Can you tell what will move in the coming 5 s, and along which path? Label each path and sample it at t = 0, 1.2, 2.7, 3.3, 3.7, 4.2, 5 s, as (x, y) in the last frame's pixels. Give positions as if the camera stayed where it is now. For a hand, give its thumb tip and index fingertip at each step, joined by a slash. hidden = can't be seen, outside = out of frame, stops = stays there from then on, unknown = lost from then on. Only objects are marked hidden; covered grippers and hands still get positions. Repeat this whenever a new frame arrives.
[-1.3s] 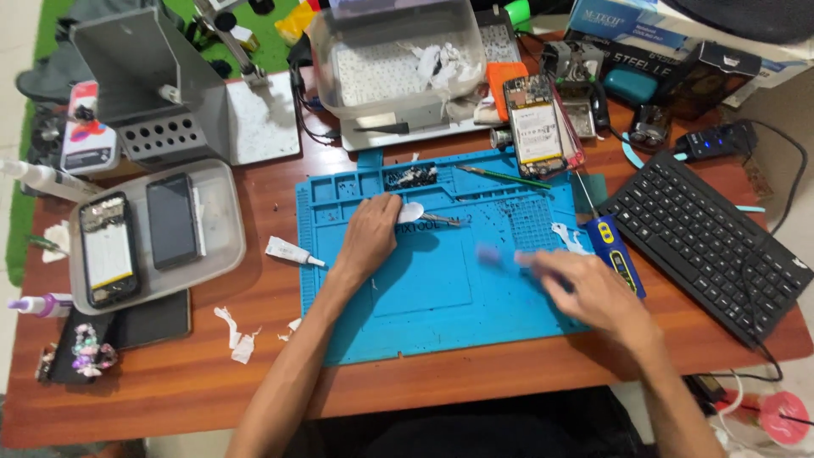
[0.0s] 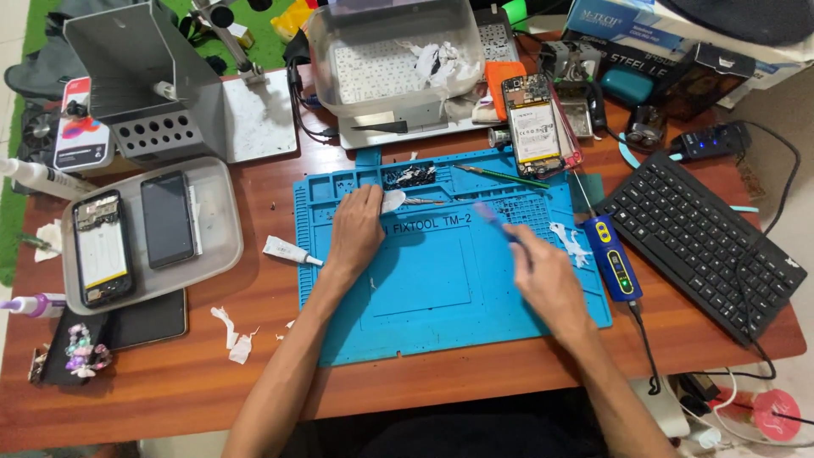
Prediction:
purple toothbrush: (504, 229) (441, 231) (407, 184) (428, 198) (415, 197) (413, 194) (413, 207)
bunch of thin metal tools and white plastic pick: (399, 200) (392, 195) (349, 178) (338, 178) stops
left hand: (370, 203)/(381, 206) (364, 201)/(375, 201) (324, 200)/(332, 190) (314, 201)/(323, 194) stops
right hand: (517, 256)/(504, 236) (459, 259)/(436, 234) (439, 207)/(424, 206) (455, 200)/(428, 186) (442, 197)/(419, 193) (434, 191)/(416, 197) (433, 203)/(412, 196)

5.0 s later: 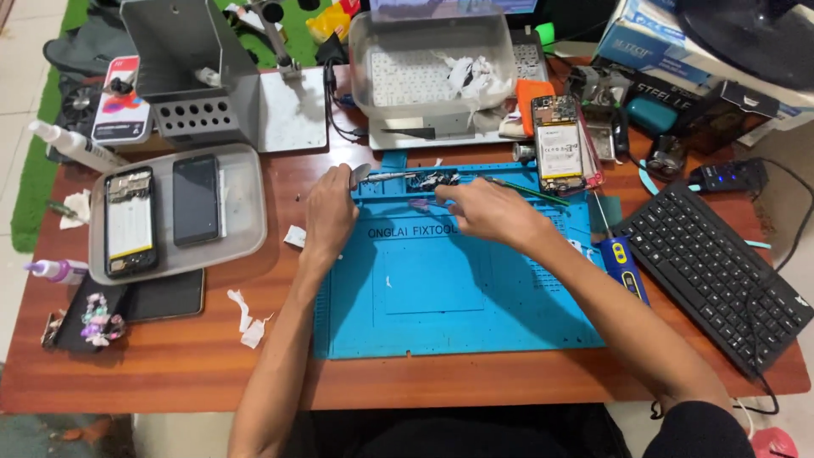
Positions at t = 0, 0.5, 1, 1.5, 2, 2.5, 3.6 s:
purple toothbrush: (438, 209) (442, 255) (528, 261) (553, 259) (504, 303) (564, 252) (569, 243)
bunch of thin metal tools and white plastic pick: (368, 174) (368, 176) (373, 177) (414, 201) (408, 198) stops
left hand: (341, 192)/(353, 189) (342, 192)/(353, 189) (347, 195)/(356, 193) (386, 204)/(398, 208) (381, 202)/(394, 204) (377, 202)/(390, 202) (375, 201)/(387, 200)
right hand: (458, 206)/(437, 198) (460, 287)/(431, 253) (559, 298)/(530, 271) (583, 291)/(560, 275) (530, 320)/(509, 305) (573, 278)/(578, 257) (498, 261)/(509, 221)

